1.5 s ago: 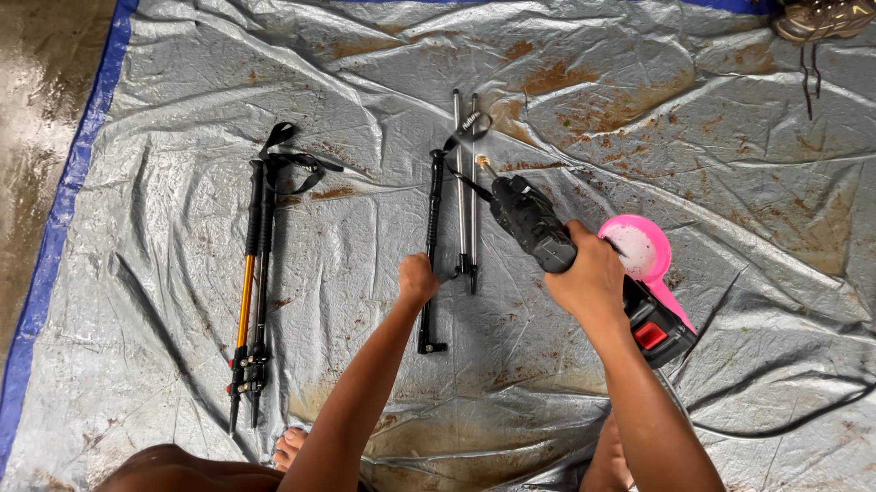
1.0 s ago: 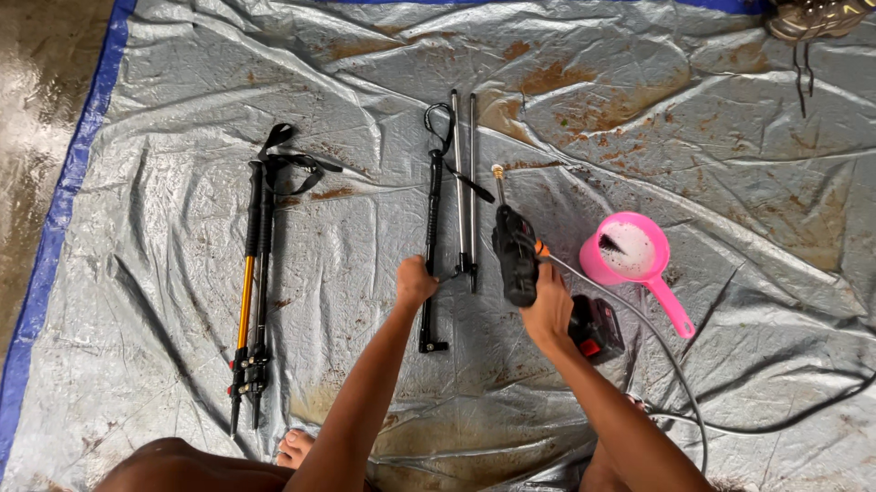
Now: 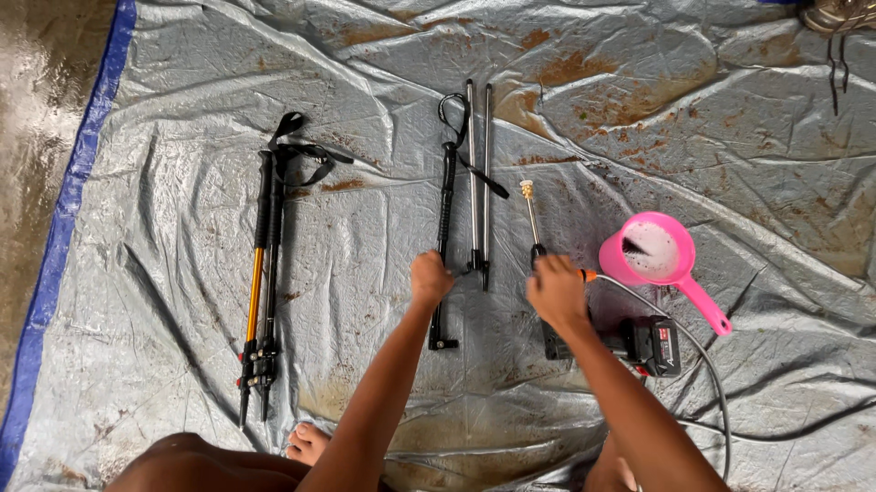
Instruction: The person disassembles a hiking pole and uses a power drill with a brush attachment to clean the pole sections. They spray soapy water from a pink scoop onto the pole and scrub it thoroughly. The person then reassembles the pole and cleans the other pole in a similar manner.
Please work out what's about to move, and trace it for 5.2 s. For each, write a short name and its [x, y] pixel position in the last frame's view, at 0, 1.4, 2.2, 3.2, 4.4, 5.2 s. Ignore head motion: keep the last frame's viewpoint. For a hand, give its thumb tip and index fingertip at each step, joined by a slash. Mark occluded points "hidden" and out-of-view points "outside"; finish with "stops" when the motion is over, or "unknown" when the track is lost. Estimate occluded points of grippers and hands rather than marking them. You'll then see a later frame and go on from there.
silver pole section with black clamp: [474, 178] [466, 257] [467, 249] stops
silver pole section with pointed tip: [487, 186] [478, 230] [467, 226] [473, 246] stops
left hand: [449, 275]/[438, 271] [448, 269]/[434, 267] [452, 326]/[424, 280] [454, 317]/[424, 283] [463, 321]/[428, 279] [463, 317]/[429, 279]
right hand: [538, 277]/[537, 270] [458, 327]/[470, 295] [452, 350]/[466, 297] [461, 312]/[481, 316] [635, 236]/[642, 227] [632, 242]/[657, 232]

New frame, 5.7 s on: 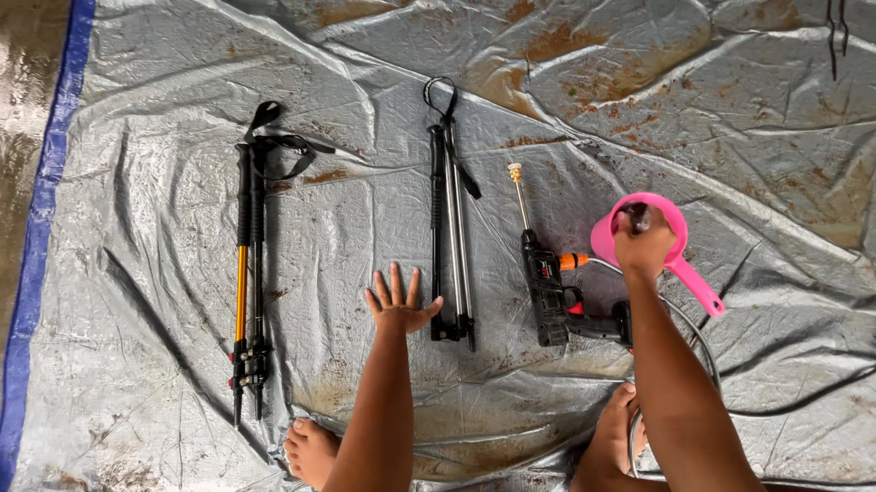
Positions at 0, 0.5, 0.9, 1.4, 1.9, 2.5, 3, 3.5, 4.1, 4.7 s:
black pole handle section with strap: [437, 231] [437, 231] [435, 234] [437, 260] [439, 302] [420, 325] [430, 328] [429, 321] [429, 343] [426, 345]
left hand: [445, 301]/[415, 271] [445, 304]/[415, 272] [440, 257]/[428, 242] [443, 256]/[435, 231] [445, 285]/[429, 271] [431, 264]/[401, 249] [428, 260]/[419, 227] [439, 230]/[424, 206] [440, 266]/[426, 231] [435, 267]/[423, 226]

